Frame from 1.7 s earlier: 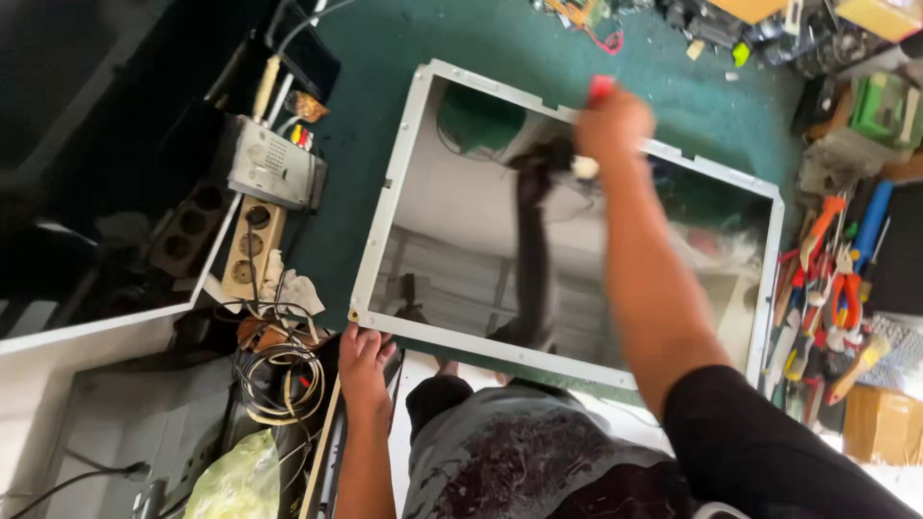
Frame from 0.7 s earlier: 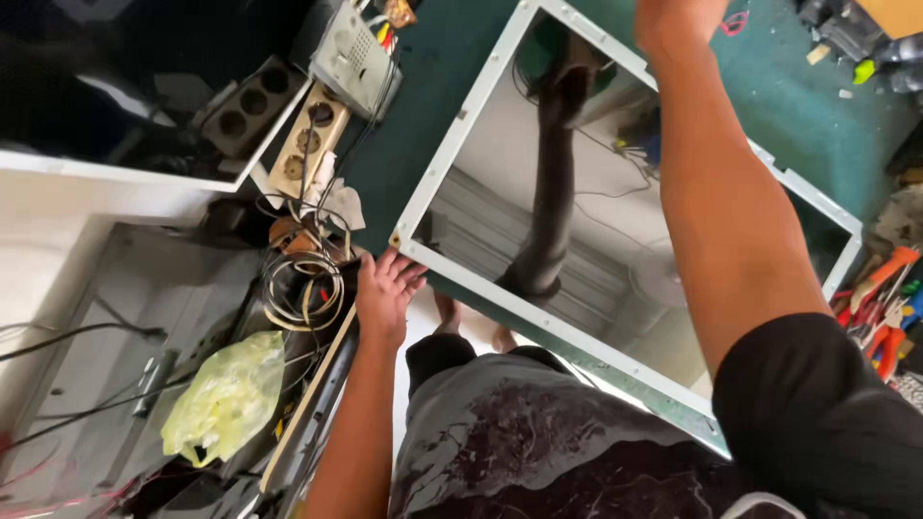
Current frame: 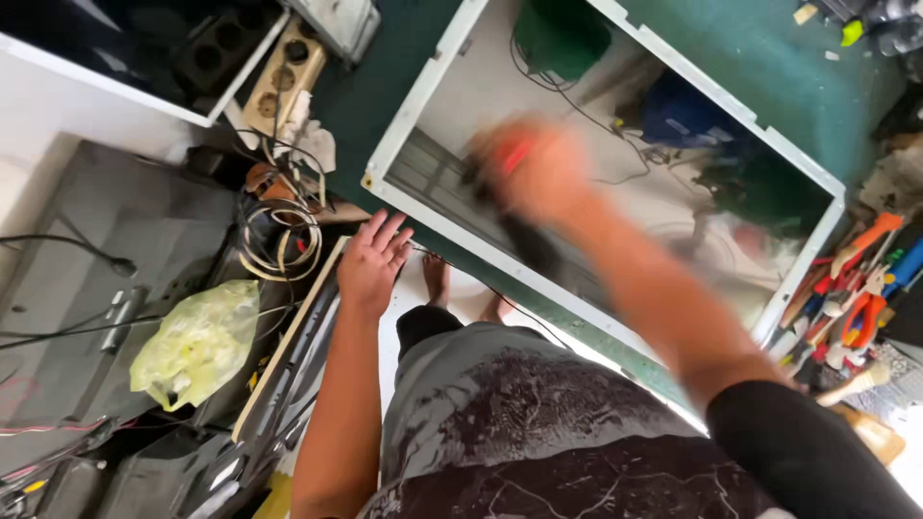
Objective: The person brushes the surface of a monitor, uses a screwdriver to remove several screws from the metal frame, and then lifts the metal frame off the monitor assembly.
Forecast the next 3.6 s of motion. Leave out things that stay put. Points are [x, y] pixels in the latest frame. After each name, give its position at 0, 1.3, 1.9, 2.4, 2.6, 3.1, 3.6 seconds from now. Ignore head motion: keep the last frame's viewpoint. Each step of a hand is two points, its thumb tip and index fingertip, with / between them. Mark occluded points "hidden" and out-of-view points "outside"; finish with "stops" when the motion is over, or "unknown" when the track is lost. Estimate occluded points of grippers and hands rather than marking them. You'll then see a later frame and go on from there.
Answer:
paintbrush with red-tipped wooden handle: [505, 159] [441, 173] [650, 277] [725, 340] [741, 320] [921, 373] [846, 416]
left hand: [363, 238]/[384, 221] [395, 388]/[395, 388] [386, 358]/[385, 357] [390, 325]/[391, 319] [404, 318]/[404, 317] [384, 321]/[385, 305] [402, 325]/[408, 329]
right hand: [519, 172]/[509, 157] [446, 192]/[454, 186] [637, 293]/[645, 288] [718, 339]/[712, 353] [733, 326]/[724, 321] [890, 368]/[871, 370] [826, 413]/[835, 419]

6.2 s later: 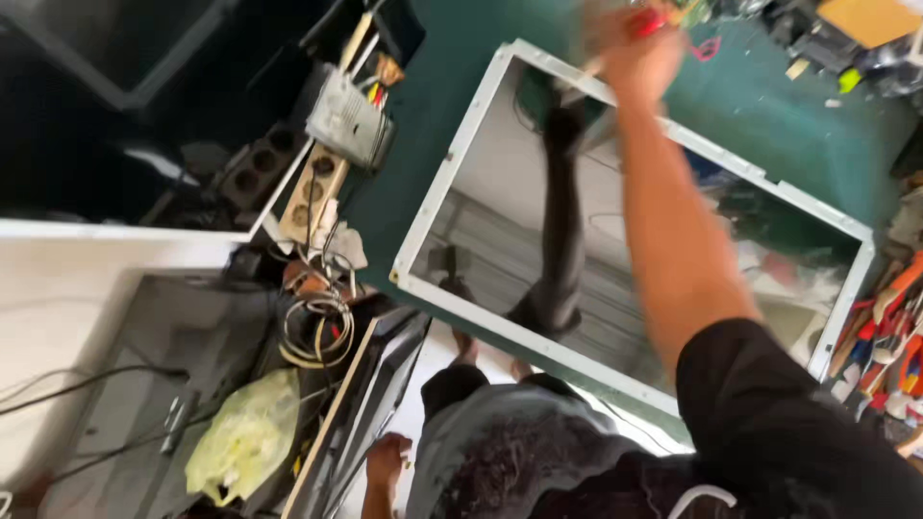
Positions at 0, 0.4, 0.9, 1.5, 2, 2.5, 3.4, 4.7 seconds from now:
paintbrush with red-tipped wooden handle: [613, 52] [440, 270] [471, 350] [707, 285] [767, 363] [821, 434] [834, 473] [905, 96]
left hand: [410, 447]/[415, 453] [409, 402]/[411, 396] [417, 381]/[413, 368] [430, 403]/[425, 388] [420, 387]/[419, 377] [387, 308]/[362, 294] [410, 310]/[362, 309] [431, 335]/[475, 317]
right hand: [604, 53]/[607, 61] [459, 278]/[459, 274] [487, 351]/[474, 346] [694, 302]/[680, 307] [806, 326]/[810, 337] [848, 450]/[836, 435] [836, 483]/[831, 476] [849, 158]/[840, 157]

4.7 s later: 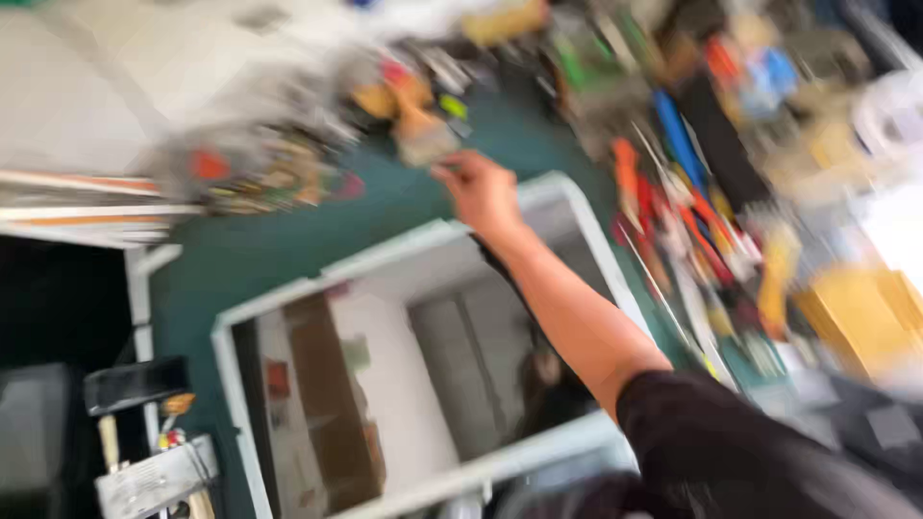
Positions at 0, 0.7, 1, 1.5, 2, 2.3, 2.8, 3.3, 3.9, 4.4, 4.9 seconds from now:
yellow and black screwdriver: [637, 431] [637, 431] [712, 385] outside outside outside outside outside outside outside [829, 515]
left hand: outside/[377, 485] [467, 478]/[468, 494] outside [430, 505]/[429, 500] [499, 495]/[501, 487] [616, 469]/[623, 439] [639, 440]/[664, 402] [640, 436]/[659, 398] [674, 426]/[675, 395] unknown
right hand: [437, 175]/[438, 174] [692, 331]/[699, 335] [693, 397]/[710, 371] outside outside outside outside outside outside unknown

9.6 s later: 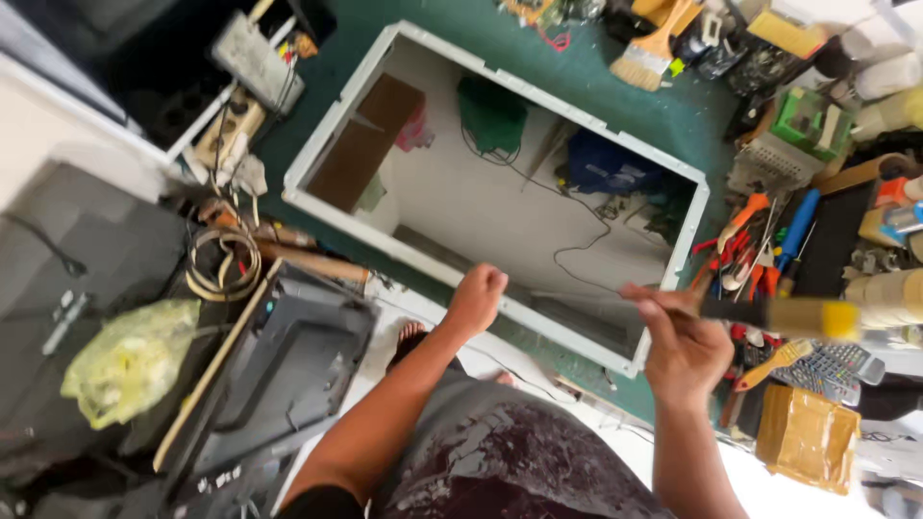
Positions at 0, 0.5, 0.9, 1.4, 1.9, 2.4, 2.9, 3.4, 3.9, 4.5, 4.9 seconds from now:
yellow and black screwdriver: [743, 311] [640, 348] [638, 310] [635, 246] [460, 201] [457, 207] [437, 206] [439, 202] [450, 224] [485, 189] [303, 127]
left hand: [508, 290]/[502, 296] [377, 60]/[387, 52] [367, 27]/[378, 17] [337, 176]/[338, 170] [403, 287]/[419, 259] [407, 289]/[424, 264] [430, 276]/[422, 255] [424, 280]/[426, 269] [424, 278]/[426, 272] [377, 235]/[382, 230] [281, 230]/[291, 197]
right hand: [640, 314]/[648, 312] [698, 363]/[679, 362] unknown

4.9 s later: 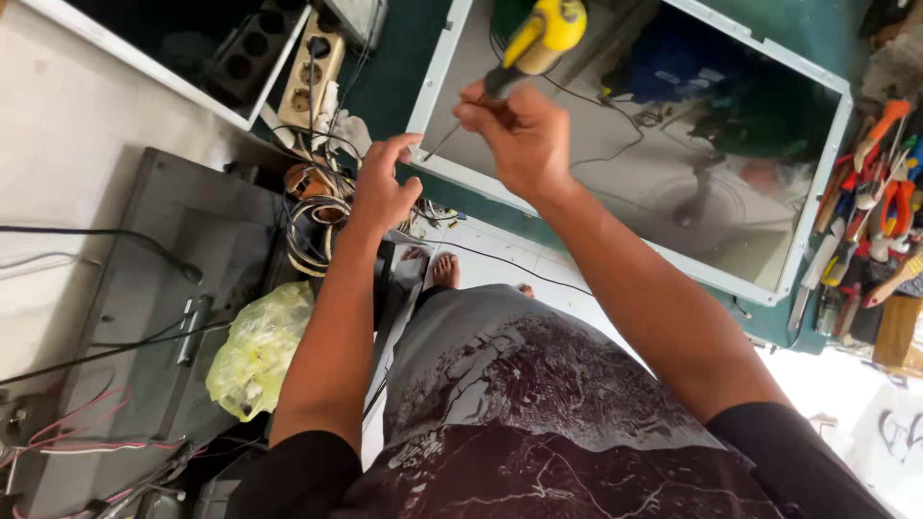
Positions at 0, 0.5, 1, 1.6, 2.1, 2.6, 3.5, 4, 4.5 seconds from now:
yellow and black screwdriver: [513, 66] [478, 56] [470, 67] [473, 68] [455, 50] [445, 50] [839, 134] [922, 253] [862, 151]
left hand: [413, 186]/[423, 145] [418, 185]/[430, 148] [418, 185]/[430, 146] [417, 185]/[430, 148] [446, 149]/[427, 147] [438, 166]/[427, 160] [415, 144]/[408, 145] [431, 2]/outside outside
right hand: [467, 123]/[477, 109] [439, 115]/[446, 104] [437, 120]/[448, 116] [438, 123]/[453, 121] [422, 120]/[422, 104] [419, 113]/[426, 96] [730, 154]/[742, 150] [874, 247]/[882, 244] [787, 154]/[791, 153]

